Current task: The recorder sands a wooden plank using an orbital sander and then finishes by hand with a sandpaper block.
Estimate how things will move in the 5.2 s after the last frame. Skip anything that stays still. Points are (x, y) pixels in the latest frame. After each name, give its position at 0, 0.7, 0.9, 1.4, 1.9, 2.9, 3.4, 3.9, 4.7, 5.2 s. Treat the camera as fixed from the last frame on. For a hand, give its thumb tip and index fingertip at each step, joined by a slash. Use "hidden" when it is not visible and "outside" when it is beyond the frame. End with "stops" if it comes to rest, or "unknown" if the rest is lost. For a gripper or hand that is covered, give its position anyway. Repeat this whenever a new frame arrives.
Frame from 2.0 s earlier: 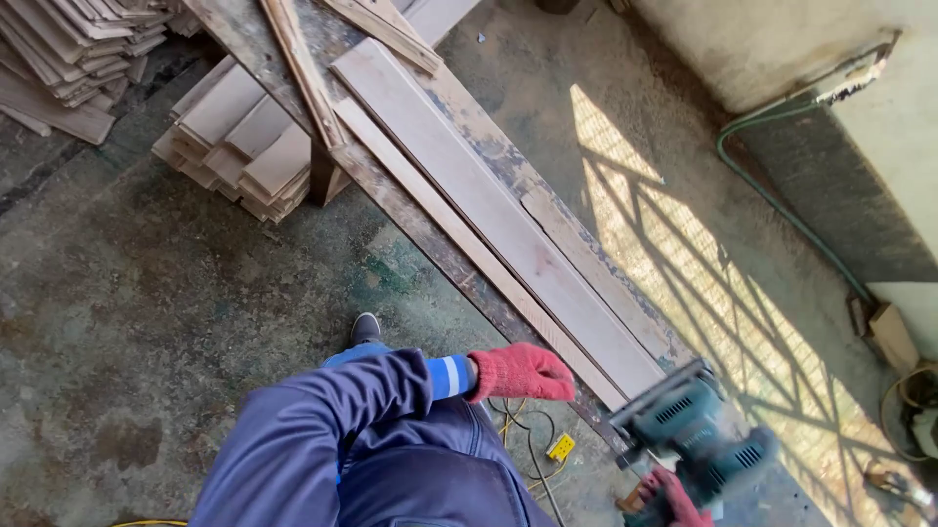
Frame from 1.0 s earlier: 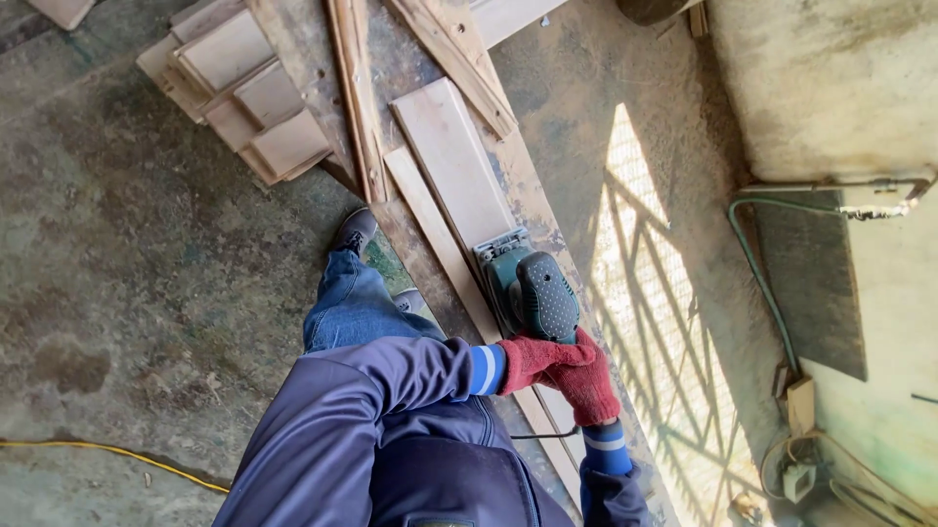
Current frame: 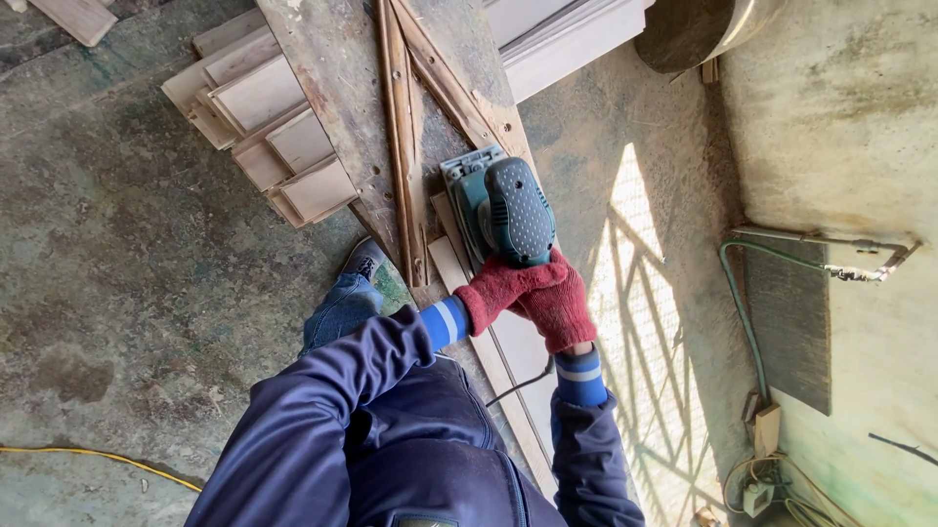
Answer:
teal orbital sander: (501, 212) (499, 215) (517, 245) (546, 337) (561, 374) (448, 234) (434, 188) (483, 289) (467, 208) (426, 192)
left hand: (570, 273)/(535, 259) (567, 277)/(536, 261) (579, 305)/(551, 290) (593, 405)/(571, 386) (601, 451)/(577, 427) (505, 296)/(494, 275) (493, 255)/(487, 239) (527, 361)/(520, 337) (518, 272)/(511, 266) (492, 247)/(481, 244)
right hand: (510, 270)/(527, 260) (509, 267)/(522, 256) (526, 300)/(539, 290) (548, 397)/(561, 380) (560, 439)/(567, 420) (462, 292)/(473, 280) (448, 250)/(458, 240) (482, 354)/(505, 331) (471, 282)/(488, 266) (441, 257)/(462, 241)

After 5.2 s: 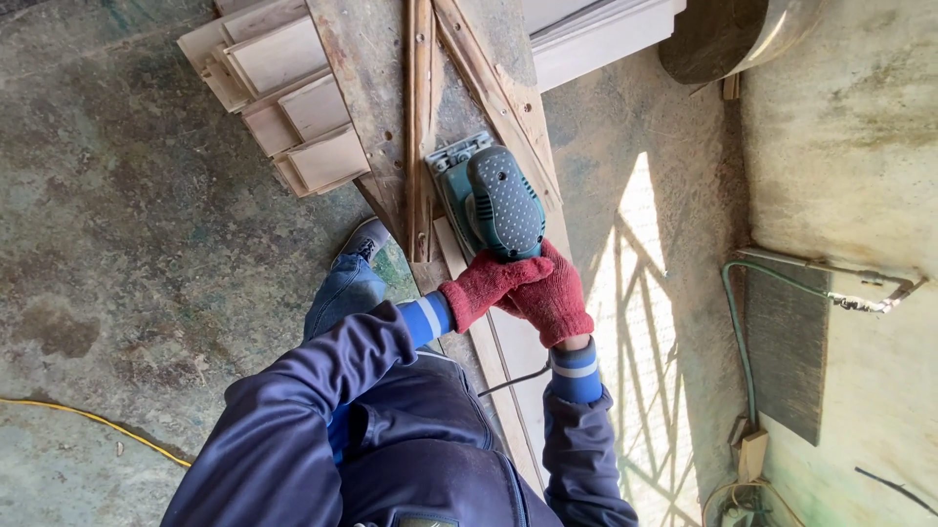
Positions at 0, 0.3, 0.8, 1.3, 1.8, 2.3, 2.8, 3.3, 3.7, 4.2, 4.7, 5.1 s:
teal orbital sander: (491, 201) (519, 177) (492, 201) (544, 267) (558, 359) (567, 343) (534, 241) (480, 170) (512, 158) (502, 191) (531, 318) (549, 428)
left hand: (553, 258)/(534, 254) (573, 240)/(553, 232) (553, 259)/(539, 249) (593, 341)/(569, 320) (600, 442)/(576, 416) (609, 420)/(584, 399) (588, 308)/(564, 293) (542, 233)/(530, 223) (567, 226)/(552, 216) (561, 261)/(550, 248) (579, 379)/(562, 357) (601, 507)/(567, 461)
right hand: (503, 264)/(521, 249) (515, 240)/(532, 234) (503, 262)/(522, 246) (540, 326)/(553, 314) (551, 421)/(563, 405) (557, 401)/(567, 395) (532, 307)/(544, 301) (491, 232)/(502, 225) (509, 234)/(530, 213) (511, 258)/(523, 247) (535, 390)/(548, 377) (547, 503)/(558, 485)

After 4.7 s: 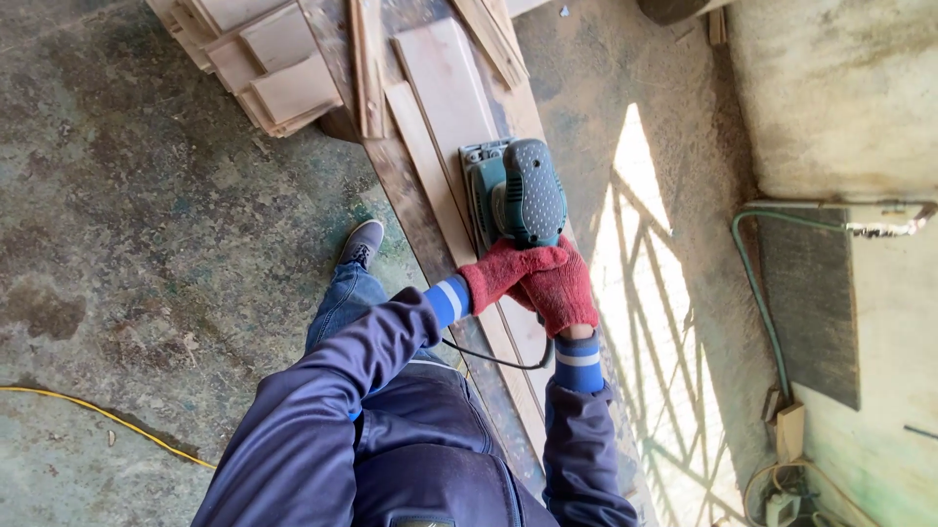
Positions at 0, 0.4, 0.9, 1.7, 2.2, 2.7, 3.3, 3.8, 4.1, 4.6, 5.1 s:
teal orbital sander: (516, 195) (542, 306) (555, 380) (508, 256) (449, 123) (444, 65) (531, 253) (552, 408) (552, 471) (519, 431) (481, 358)
left hand: (566, 248)/(551, 246) (597, 372)/(565, 352) (590, 457)/(586, 450) (553, 308)/(537, 296) (509, 176)/(495, 176) (505, 123)/(503, 130) (585, 314)/(570, 302) (599, 476)/(575, 450) outside (561, 504)/(541, 475) (549, 411)/(516, 371)
right hand: (523, 250)/(536, 246) (543, 362)/(554, 355) (553, 444)/(564, 432) (514, 315)/(526, 305) (461, 189)/(475, 180) (462, 136)/(474, 135) (529, 318)/(545, 311) (553, 476)/(567, 463) outside (515, 517)/(531, 493) (472, 426)/(493, 412)

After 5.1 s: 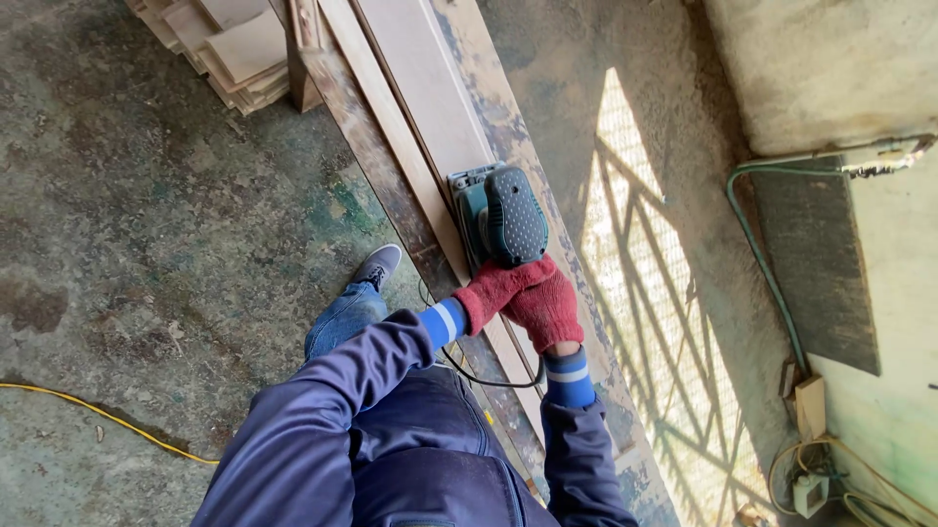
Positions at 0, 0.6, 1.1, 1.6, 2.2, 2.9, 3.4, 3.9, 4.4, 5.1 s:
teal orbital sander: (501, 218) (434, 92) outside outside (508, 191) (574, 400) (564, 380) (484, 269) (516, 278) (561, 330)
left hand: (568, 254)/(536, 247) (500, 128)/(489, 139) outside/(458, 31) (480, 32)/(483, 60) (573, 231)/(550, 232) (638, 488)/(592, 449) (641, 497)/(583, 440) (540, 334)/(523, 319) (553, 337)/(543, 328) (612, 360)/(582, 381)
right hand: (497, 271)/(516, 268) (445, 158)/(465, 150) (423, 54)/(443, 65) (446, 79)/(463, 93) (518, 256)/(529, 269) (560, 466)/(569, 473) (548, 432)/(565, 429) (504, 327)/(512, 302) (534, 343)/(535, 327) (556, 394)/(568, 375)

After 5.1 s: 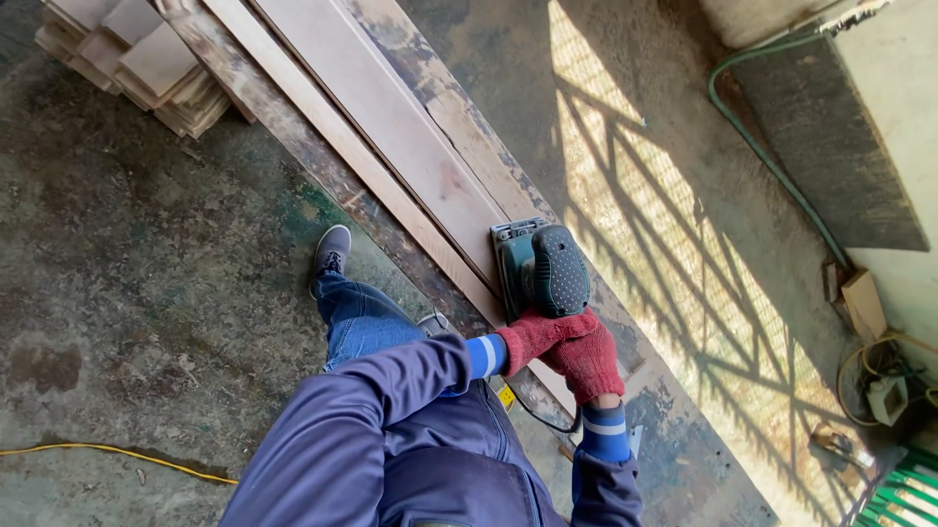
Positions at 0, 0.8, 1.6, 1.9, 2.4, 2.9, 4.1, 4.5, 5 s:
teal orbital sander: (542, 271) (392, 132) (250, 14) (284, 38) (395, 120) (487, 240) (503, 311) (606, 396) (642, 428)
left hand: (590, 288)/(575, 319) (447, 167)/(444, 176) (311, 40)/(329, 66) (339, 60)/(353, 77) (460, 157)/(449, 170) (560, 293)/(523, 281) (555, 363)/(550, 357) (671, 458)/(652, 452) outside/(694, 500)
right hand: (547, 334)/(560, 316) (390, 180)/(414, 182) (280, 73)/(317, 78) (304, 96)/(339, 99) (385, 169)/(414, 170) (475, 303)/(502, 291) (532, 379)/(539, 349) (640, 459)/(637, 423) (663, 490)/(667, 469)

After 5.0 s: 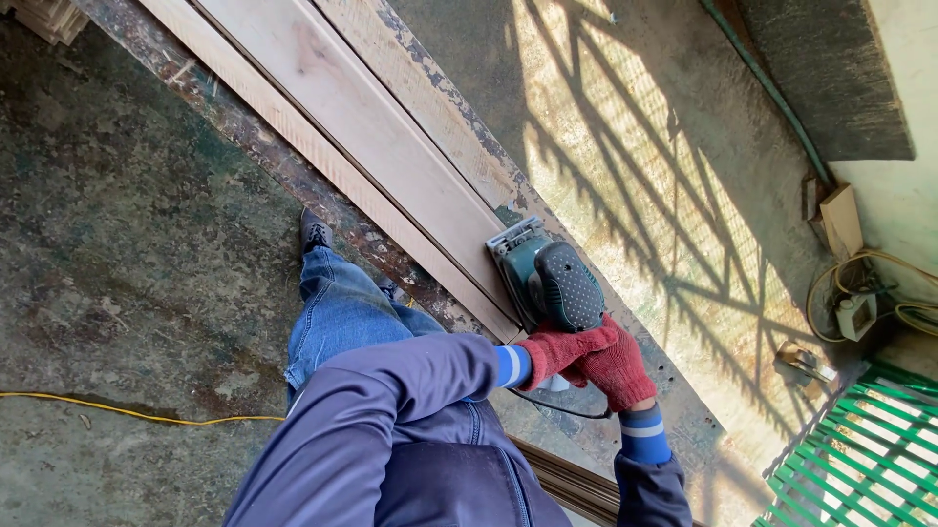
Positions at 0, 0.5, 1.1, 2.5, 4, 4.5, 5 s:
teal orbital sander: (548, 281) (458, 221) (483, 234) (551, 272) (296, 39) (345, 79) (464, 185)
left hand: (599, 366)/(604, 350) (528, 249)/(511, 264) (549, 280)/(540, 307) (612, 333)/(593, 350) (349, 112)/(370, 122) (407, 165)/(418, 174) (509, 250)/(507, 246)
right hand: (570, 342)/(581, 326) (495, 281)/(506, 264) (519, 293)/(525, 281) (568, 339)/(578, 327) (335, 91)/(348, 100) (387, 136)/(392, 138) (485, 247)/(491, 236)

